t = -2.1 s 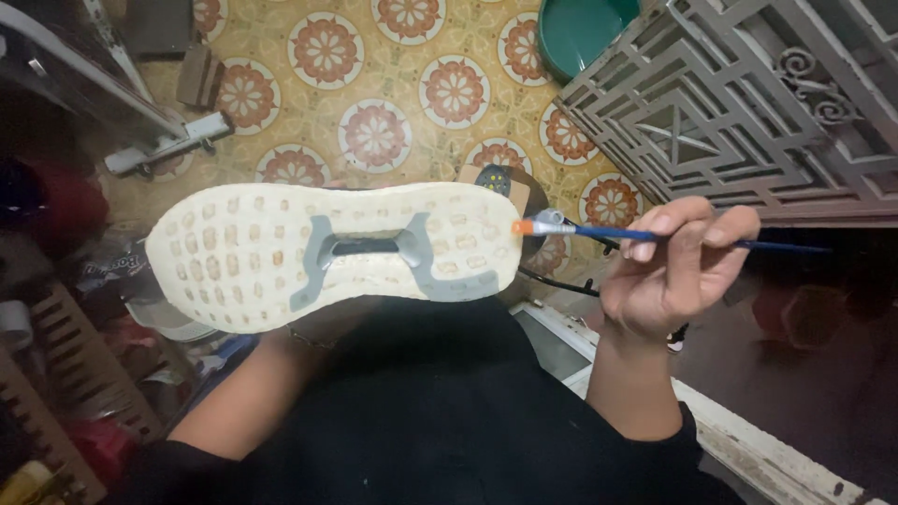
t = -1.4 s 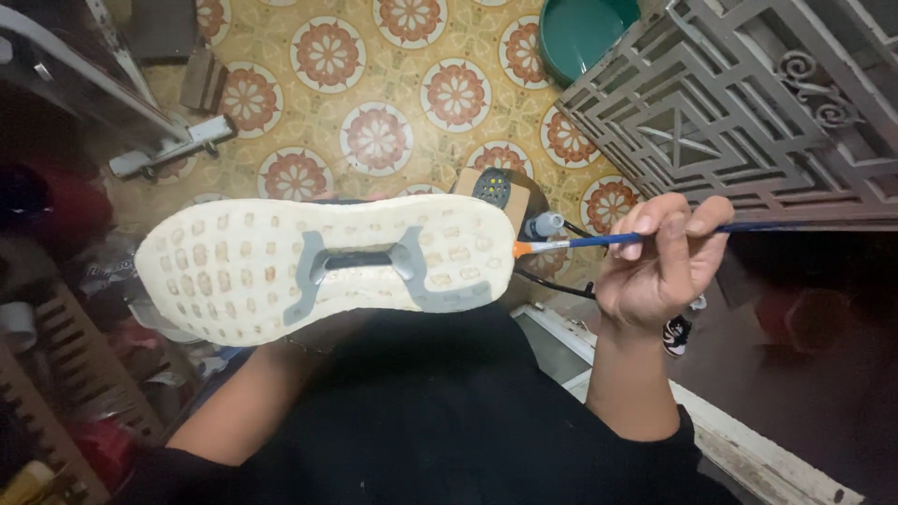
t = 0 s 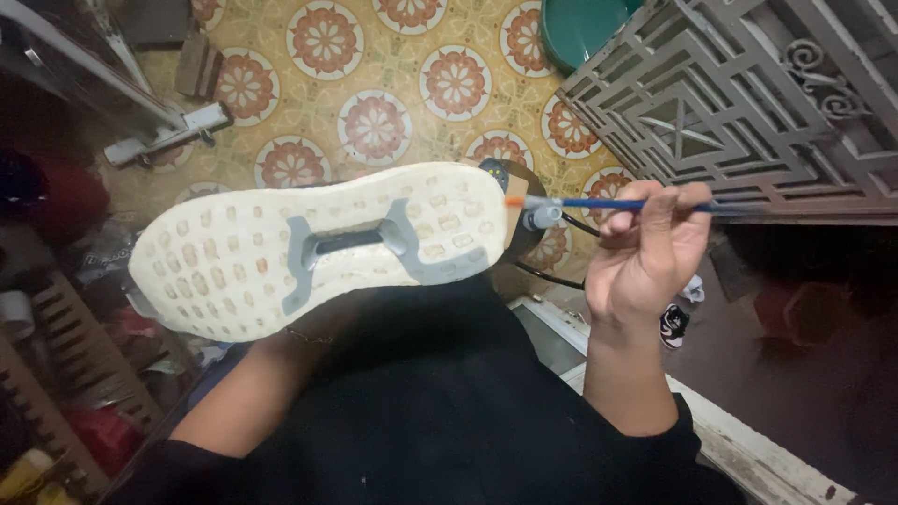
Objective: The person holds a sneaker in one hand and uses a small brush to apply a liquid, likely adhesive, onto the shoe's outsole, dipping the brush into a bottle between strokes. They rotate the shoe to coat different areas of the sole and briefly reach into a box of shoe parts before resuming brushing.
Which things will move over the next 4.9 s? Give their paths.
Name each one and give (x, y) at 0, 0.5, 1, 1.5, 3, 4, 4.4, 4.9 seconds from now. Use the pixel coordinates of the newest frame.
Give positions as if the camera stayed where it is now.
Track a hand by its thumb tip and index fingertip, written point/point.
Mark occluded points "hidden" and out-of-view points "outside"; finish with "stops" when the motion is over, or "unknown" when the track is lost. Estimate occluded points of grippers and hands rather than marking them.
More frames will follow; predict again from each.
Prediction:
sneaker with white and grey sole: (320, 248) (335, 241) (349, 234) (353, 235) (328, 236) (323, 244) (323, 232) (332, 227)
blue paintbrush with orange bristles: (645, 206) (626, 223) (631, 216) (606, 217) (612, 230) (628, 233) (599, 248) (599, 255)
left hand: (402, 242)/(412, 205) (399, 253)/(411, 218) (390, 282)/(392, 226) (403, 281)/(399, 223) (400, 243)/(413, 196) (405, 232)/(415, 186) (398, 243)/(405, 196) (384, 269)/(382, 230)
right hand: (660, 196)/(656, 214) (638, 210)/(648, 223) (635, 201)/(652, 212) (604, 203)/(626, 210) (613, 213)/(629, 221) (624, 212)/(643, 223) (599, 233)/(622, 237) (585, 243)/(610, 252)

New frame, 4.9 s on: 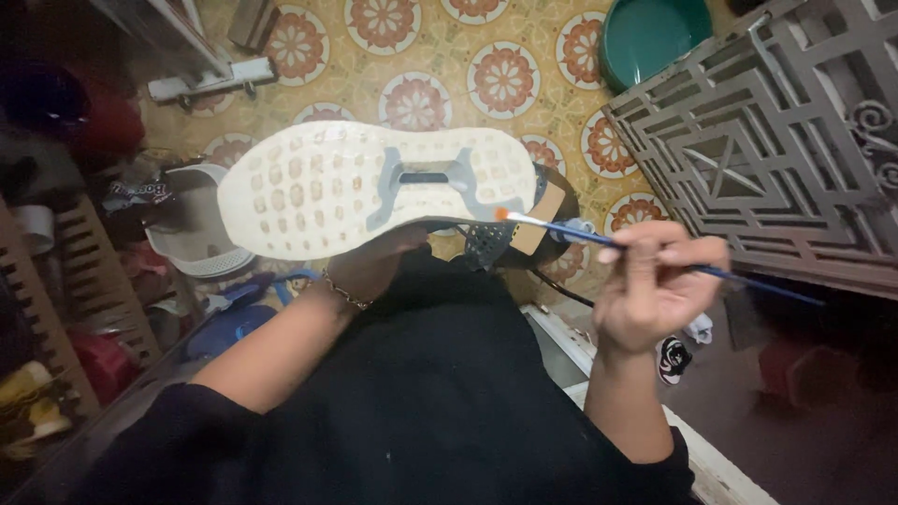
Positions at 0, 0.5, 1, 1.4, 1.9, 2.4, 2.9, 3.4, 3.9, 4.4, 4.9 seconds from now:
sneaker with white and grey sole: (376, 187) (369, 182) (377, 219) (361, 224) (368, 218) (407, 187) (416, 189) hidden hidden hidden hidden
blue paintbrush with orange bristles: (654, 257) (718, 242) (622, 242) (606, 232) (636, 252) (707, 256) (643, 269) (658, 265) (648, 260) (641, 273) (688, 237)
left hand: (420, 238)/(425, 198) (404, 242)/(406, 208) (410, 276)/(407, 228) (402, 279)/(396, 231) (406, 274)/(400, 227) (432, 238)/(430, 202) (462, 248)/(459, 179) unknown
right hand: (641, 241)/(665, 255) (715, 229)/(730, 241) (611, 236)/(618, 235) (591, 229)/(594, 226) (625, 238)/(633, 244) (732, 265)/(734, 279) (655, 255)/(675, 265) (660, 246)/(674, 265) (659, 245)/(670, 261) (666, 259)/(682, 272) (705, 233)/(714, 242)

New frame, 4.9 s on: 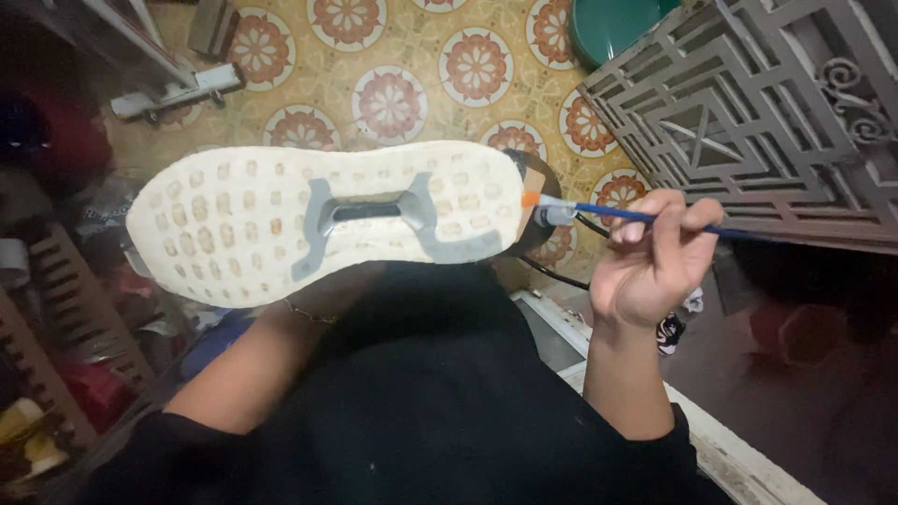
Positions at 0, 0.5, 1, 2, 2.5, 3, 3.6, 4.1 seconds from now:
sneaker with white and grey sole: hidden hidden hidden hidden hidden hidden (352, 209) (332, 260)
blue paintbrush with orange bristles: (659, 220) (642, 221) (638, 211) (652, 232) (592, 253) (576, 236) (529, 222) (450, 213)
right hand: (676, 215)/(685, 223) (672, 204)/(676, 218) (669, 190)/(673, 202) (658, 209)/(674, 233) (605, 232)/(626, 243) (571, 223)/(596, 235) (549, 209)/(566, 217) (440, 201)/(460, 206)

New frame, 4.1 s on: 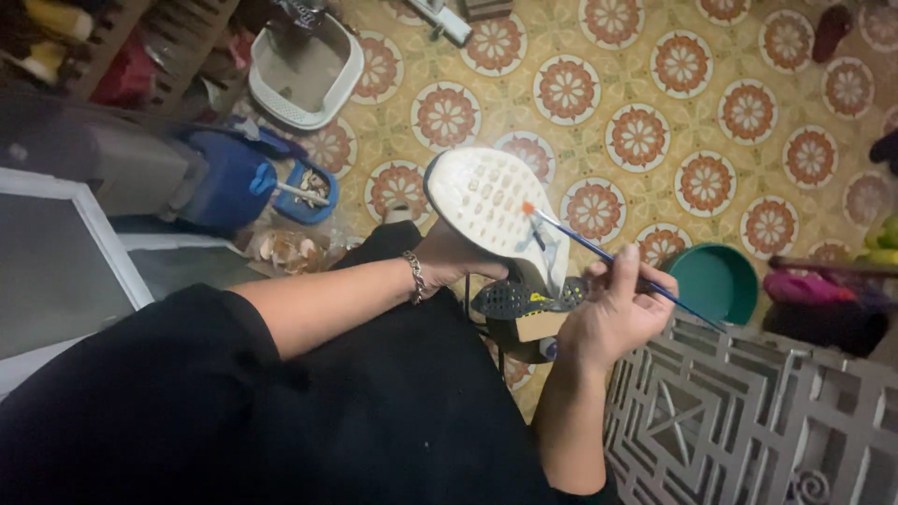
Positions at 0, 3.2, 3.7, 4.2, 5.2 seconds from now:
sneaker with white and grey sole: (498, 213) outside outside outside hidden
sneaker with white and grey sole: hidden outside hidden hidden (710, 291)
blue paintbrush with orange bristles: (624, 268) hidden hidden (626, 291) (656, 392)
left hand: (504, 280)/(514, 225) outside unknown

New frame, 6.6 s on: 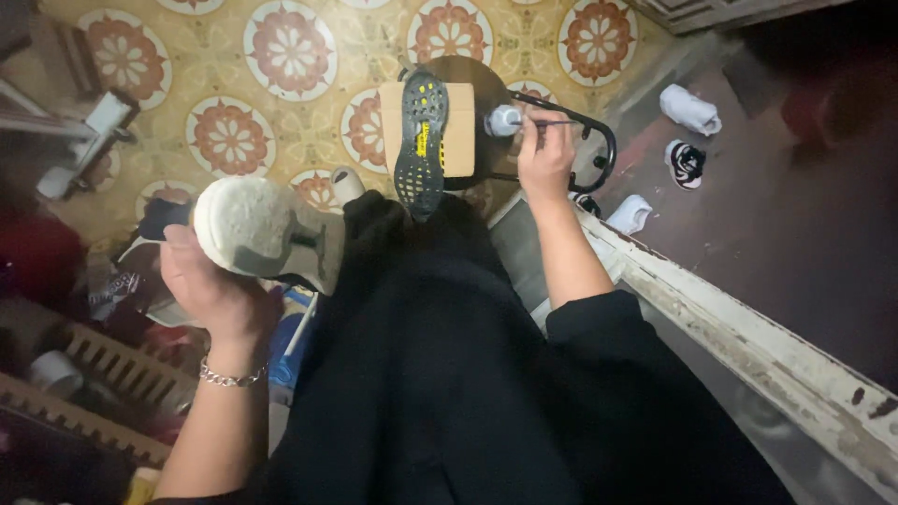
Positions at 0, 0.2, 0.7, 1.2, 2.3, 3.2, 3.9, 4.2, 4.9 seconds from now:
sneaker with white and grey sole: (267, 236) (265, 235) (284, 223) (299, 218) (332, 200) (359, 395) (352, 386) (353, 372) (349, 354)
blue paintbrush with orange bristles: (547, 122) (543, 123) (536, 125) (533, 147) (586, 173) (551, 408) (580, 409) (574, 401) (550, 394)
left hand: (169, 235)/(208, 210) (167, 234)/(205, 218) (196, 217)/(230, 243) (224, 206)/(243, 236) (237, 156)/(257, 189) (257, 332)/(340, 349) (230, 342)/(319, 328) (225, 322)/(315, 313) (214, 296)/(300, 289)
right hand: (530, 119)/(535, 118) (529, 119)/(534, 117) (524, 122)/(527, 118) (521, 142)/(523, 138) (599, 171)/(606, 173) (596, 440)/(613, 437) (640, 448)/(659, 441) (613, 420)/(635, 419) (581, 427)/(616, 412)

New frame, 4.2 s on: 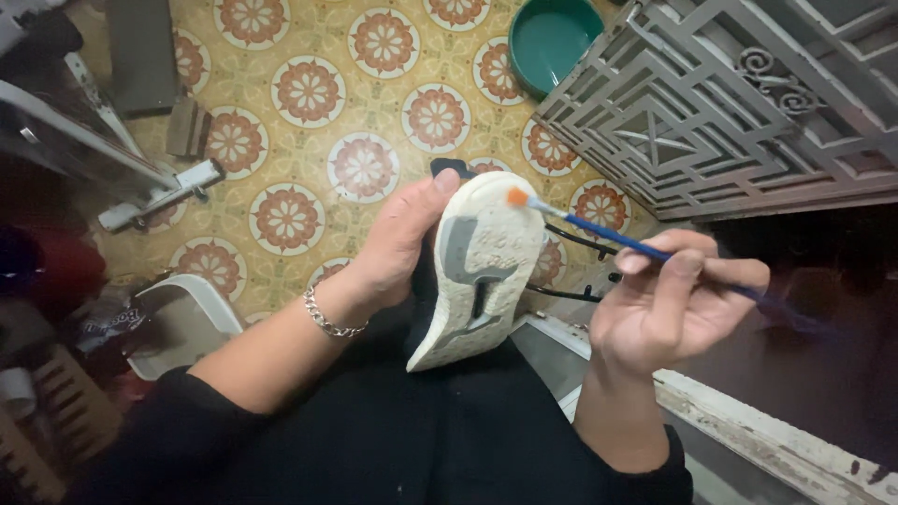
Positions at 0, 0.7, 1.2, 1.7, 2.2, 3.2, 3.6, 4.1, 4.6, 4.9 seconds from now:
sneaker with white and grey sole: (480, 271) (469, 268) (460, 268) (460, 265) (464, 264) (465, 261) (461, 256) (451, 243) (413, 230) (410, 226)
blue paintbrush with orange bristles: (666, 260) (656, 244) (667, 253) (659, 258) (670, 269) (608, 254) (613, 273) (606, 260) (588, 235) (567, 221)
left hand: (448, 179)/(486, 203) (428, 174)/(468, 197) (418, 175)/(462, 195) (418, 172)/(458, 190) (426, 168)/(468, 192) (424, 165)/(473, 191) (419, 163)/(467, 186) (411, 162)/(454, 169) (358, 161)/(404, 162) (350, 158)/(394, 154)
right hand: (698, 254)/(706, 271) (683, 246)/(697, 258) (688, 250)/(697, 264) (682, 260)/(695, 273) (684, 259)/(699, 272) (618, 255)/(641, 267) (605, 262)/(632, 268) (616, 251)/(635, 261) (578, 226)/(584, 228) (556, 216)/(562, 216)

